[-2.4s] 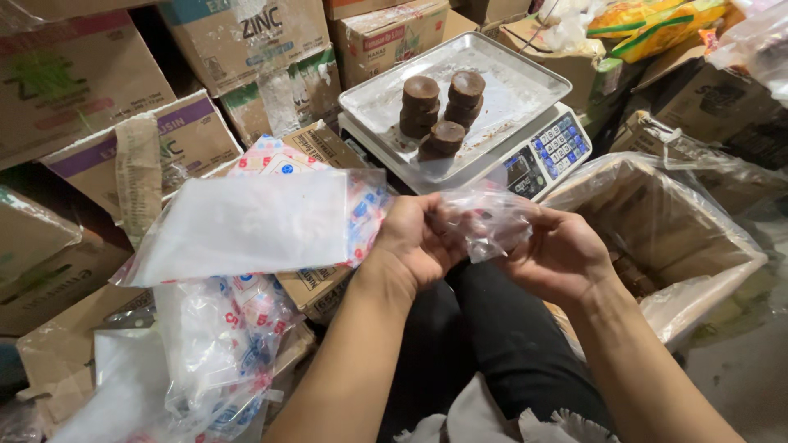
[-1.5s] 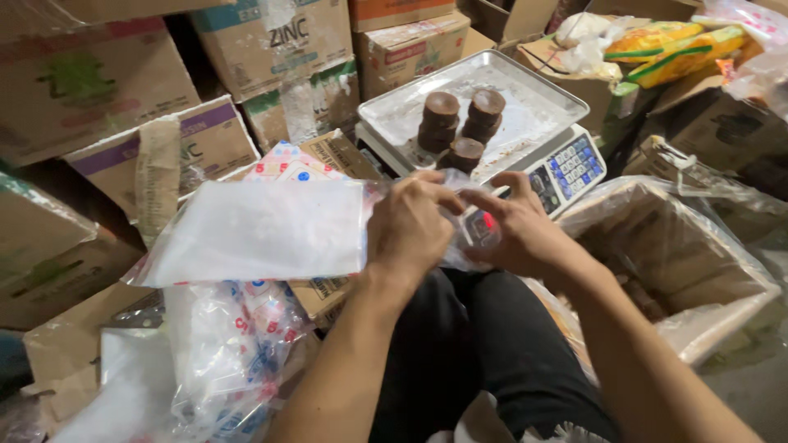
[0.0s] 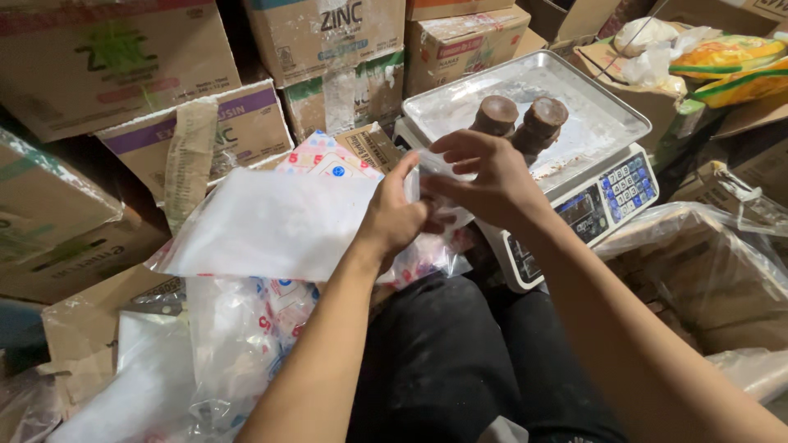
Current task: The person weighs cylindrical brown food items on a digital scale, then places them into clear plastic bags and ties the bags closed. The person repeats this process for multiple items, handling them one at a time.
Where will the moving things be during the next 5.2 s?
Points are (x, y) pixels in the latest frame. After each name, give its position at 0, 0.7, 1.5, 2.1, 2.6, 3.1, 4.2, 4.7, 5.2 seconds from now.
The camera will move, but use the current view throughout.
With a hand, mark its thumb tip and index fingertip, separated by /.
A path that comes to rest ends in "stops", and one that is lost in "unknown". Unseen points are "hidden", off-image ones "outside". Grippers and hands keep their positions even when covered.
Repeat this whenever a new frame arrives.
clear plastic bag: (441, 209) (428, 203) (418, 217) (412, 209) (421, 195) (421, 196) (414, 212) (413, 197) (417, 192)
stack of brown discs: (492, 122) (476, 125) (435, 170) (404, 198) hidden hidden hidden hidden hidden
stack of brown discs: (539, 127) (539, 127) (539, 127) (539, 127) (526, 124) (527, 107) (419, 194) hidden hidden
left hand: (424, 208)/(423, 153) (415, 206)/(405, 163) (412, 208)/(406, 162) (404, 195)/(398, 148) (403, 179)/(403, 127) (404, 178)/(402, 130) (402, 192)/(397, 146) (374, 143)/(391, 105) (366, 139)/(360, 90)
right hand: (431, 186)/(440, 147) (458, 151)/(494, 92) (414, 201)/(435, 137) (487, 135)/(523, 98) (507, 146)/(540, 95) (496, 114)/(544, 72) (438, 187)/(448, 173) (456, 134)/(445, 120) (473, 126)/(468, 113)

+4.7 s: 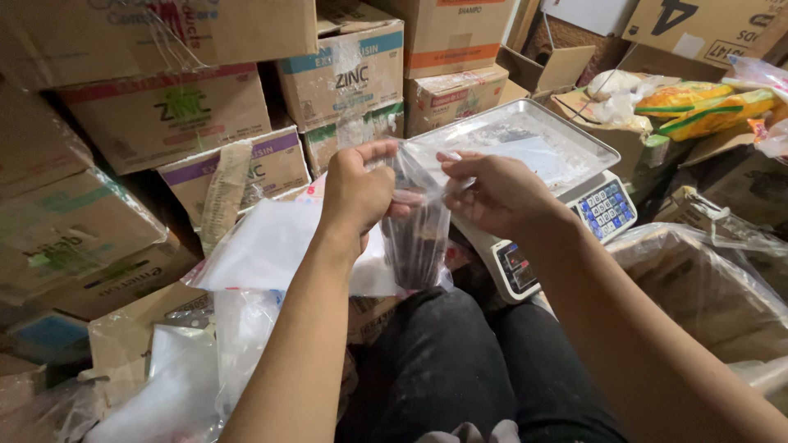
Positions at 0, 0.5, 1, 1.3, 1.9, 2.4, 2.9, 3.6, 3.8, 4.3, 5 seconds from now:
clear plastic bag: (416, 219) (419, 212) (420, 214) (423, 218) (430, 228) (437, 230) (455, 254) (460, 270) (457, 272) (457, 257) (560, 211)
left hand: (385, 174)/(399, 147) (380, 170)/(375, 135) (375, 168)/(367, 149) (383, 159)/(371, 140) (428, 173)/(388, 125) (458, 241)/(437, 191) (466, 226)/(469, 228) (469, 241)/(469, 243) (477, 238)/(473, 225) (467, 250)/(465, 226) (574, 98)/(566, 106)
right hand: (450, 168)/(441, 159) (462, 160)/(458, 151) (481, 141)/(478, 124) (475, 186)/(492, 122) (431, 188)/(410, 190) (432, 200)/(421, 170) (517, 144)/(496, 156) (508, 221)/(453, 179) (513, 228)/(487, 203) (508, 247)/(525, 243) (537, 177)/(521, 161)

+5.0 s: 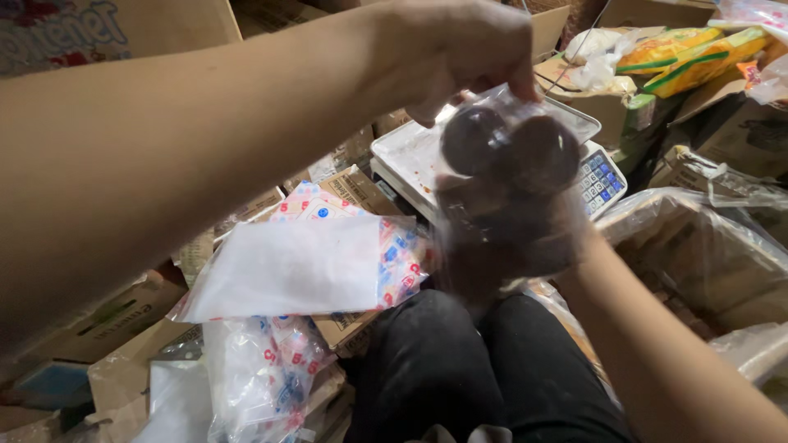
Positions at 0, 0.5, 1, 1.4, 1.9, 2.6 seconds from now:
clear plastic bag: (507, 197) (534, 108) (407, 198) (382, 218) (400, 245) (403, 259)
left hand: (506, 75)/(502, 84) (493, 46)/(493, 48) (413, 137)/(402, 141) (382, 180)/(387, 181) (398, 214)/(391, 203) (388, 256)/(388, 220)
right hand: (475, 165)/(461, 149) (478, 103)/(490, 100) (413, 152)/(417, 163) (392, 196)/(390, 192) (409, 190)/(410, 216) (390, 235)/(395, 222)

